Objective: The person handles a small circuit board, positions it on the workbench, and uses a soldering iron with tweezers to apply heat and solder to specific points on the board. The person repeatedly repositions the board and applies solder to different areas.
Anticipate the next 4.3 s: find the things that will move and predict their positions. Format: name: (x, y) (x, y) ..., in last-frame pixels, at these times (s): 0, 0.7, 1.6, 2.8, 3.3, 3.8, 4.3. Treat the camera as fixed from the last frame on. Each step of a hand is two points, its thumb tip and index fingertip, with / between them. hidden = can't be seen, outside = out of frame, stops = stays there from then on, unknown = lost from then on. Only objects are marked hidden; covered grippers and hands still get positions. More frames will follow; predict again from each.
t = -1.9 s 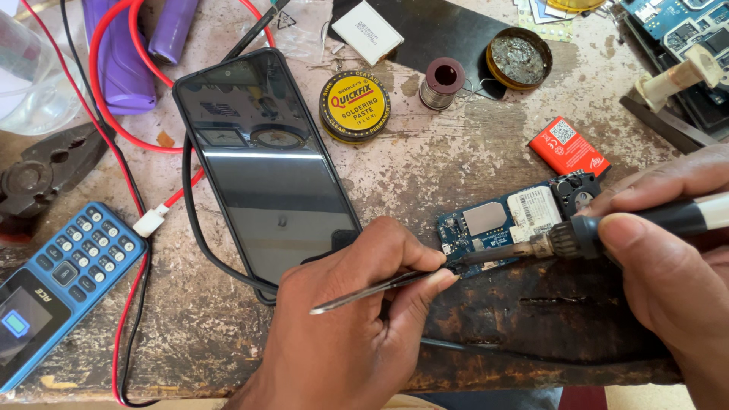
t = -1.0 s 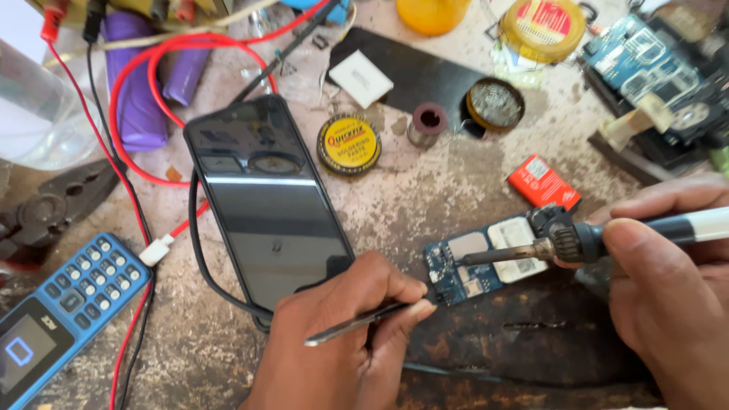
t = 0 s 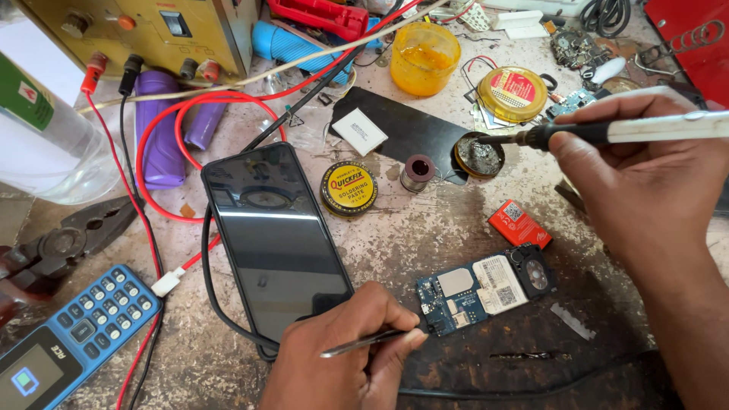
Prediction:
soldering iron with black and white handle: (592, 133) (594, 280) (567, 318) (555, 315) (562, 312) (561, 313) (543, 318)
right hand: (559, 137)/(580, 121) (618, 275)/(630, 249) (569, 323)/(590, 285) (551, 326)/(564, 278) (558, 322)/(574, 274) (557, 324)/(571, 278) (545, 334)/(549, 280)

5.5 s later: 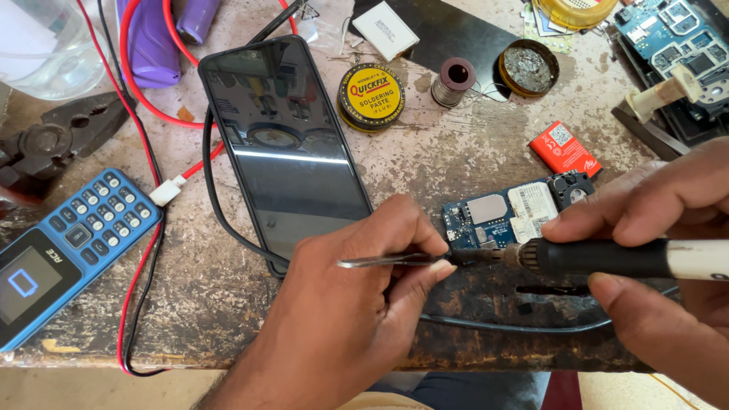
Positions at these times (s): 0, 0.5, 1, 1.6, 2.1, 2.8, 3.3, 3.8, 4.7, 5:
soldering iron with black and white handle: (604, 257) (607, 260) (606, 259) (606, 260) (594, 256) outside (565, 191) (544, 168) (524, 169) (522, 171)
metal tweezers: (391, 261) (389, 257) (391, 265) (378, 256) (391, 130) (458, 154) stops
small blue phone circuit board: (516, 215) (516, 215) (516, 215) (516, 215) (516, 215) (516, 215) (514, 219) (507, 220) (499, 223) (500, 223)
left hand: (446, 272)/(426, 248) (446, 264)/(426, 249) (447, 275)/(430, 252) (445, 260)/(424, 247) (416, 196)/(380, 133) (446, 186)/(457, 168) (442, 264)/(439, 253) (438, 265)/(436, 247) (429, 267)/(429, 252) (432, 273)/(437, 242)
right hand: (604, 274)/(628, 216) (603, 279)/(637, 220) (605, 278)/(633, 219) (611, 276)/(635, 222) (613, 278)/(635, 238) outside/(709, 216) (475, 289)/(550, 221) (463, 259)/(531, 195) (472, 264)/(523, 196) (474, 260)/(518, 197)

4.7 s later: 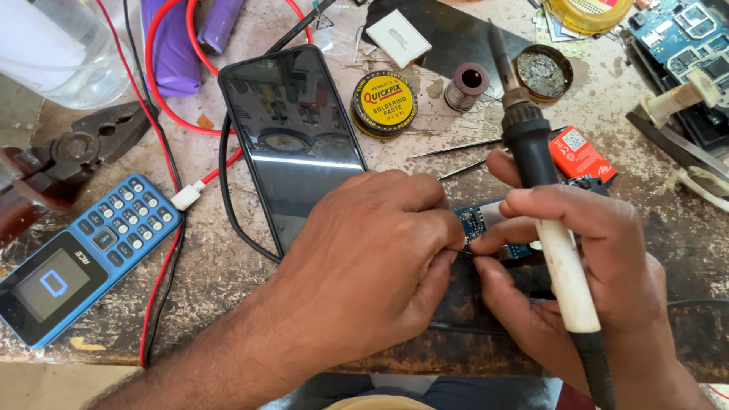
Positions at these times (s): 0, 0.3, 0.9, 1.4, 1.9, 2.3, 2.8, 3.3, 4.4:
soldering iron with black and white handle: (538, 171) (536, 173) (538, 172) (527, 176) (524, 174) (529, 172) (530, 176) (521, 181) (568, 186)
small blue phone circuit board: (513, 225) (513, 225) (511, 218) (497, 221) (494, 221) (496, 219) (496, 218) (494, 222) (515, 212)
left hand: (443, 267)/(443, 252) (446, 272)/(451, 242) (452, 273)/(462, 251) (458, 276)/(454, 252) (436, 276)/(456, 251) (432, 275)/(456, 248) (431, 278)/(455, 247) (431, 277)/(454, 245) (456, 259)/(456, 245)
right hand: (486, 265)/(538, 197) (488, 261)/(532, 198) (488, 263)/(542, 197) (485, 268)/(529, 198) (485, 264)/(523, 198) (486, 265)/(534, 196) (489, 262)/(533, 196) (489, 265)/(526, 203) (507, 263)/(560, 227)

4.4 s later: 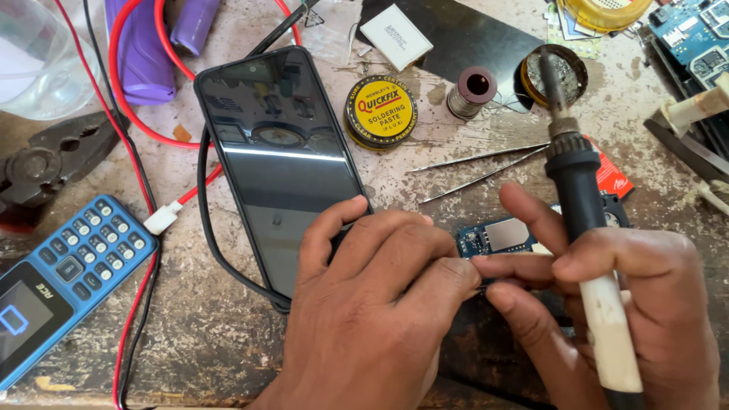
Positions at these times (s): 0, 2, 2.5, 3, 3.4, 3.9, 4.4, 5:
soldering iron with black and white handle: (582, 207) hidden outside outside outside outside outside outside
left hand: (458, 291)/(458, 275) (453, 286)/(461, 270) (461, 272)/(445, 267) (444, 281)/(437, 266) (446, 280)/(437, 265) (449, 278)/(437, 265) (451, 274)/(440, 264) (448, 281)/(436, 273)

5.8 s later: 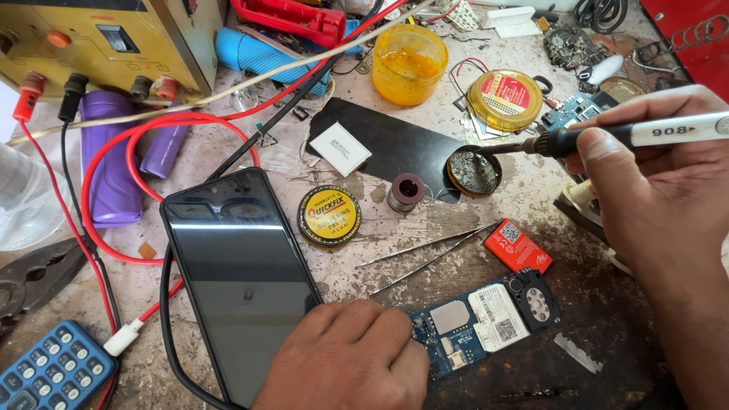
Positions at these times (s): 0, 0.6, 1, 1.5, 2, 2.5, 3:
soldering iron with black and white handle: (601, 138) (608, 135) (642, 171) (619, 275) (583, 311) (574, 306) (572, 310)
left hand: (404, 378)/(390, 373) (404, 379)/(391, 375) (389, 399)/(391, 378) (384, 403)/(390, 372) (393, 385)/(388, 374) stops
right hand: (593, 128)/(619, 117) (620, 134)/(636, 122) (649, 206)/(630, 204) (632, 264)/(617, 252) (582, 305)/(581, 278) (561, 309)/(570, 292) (552, 308)/(557, 290)

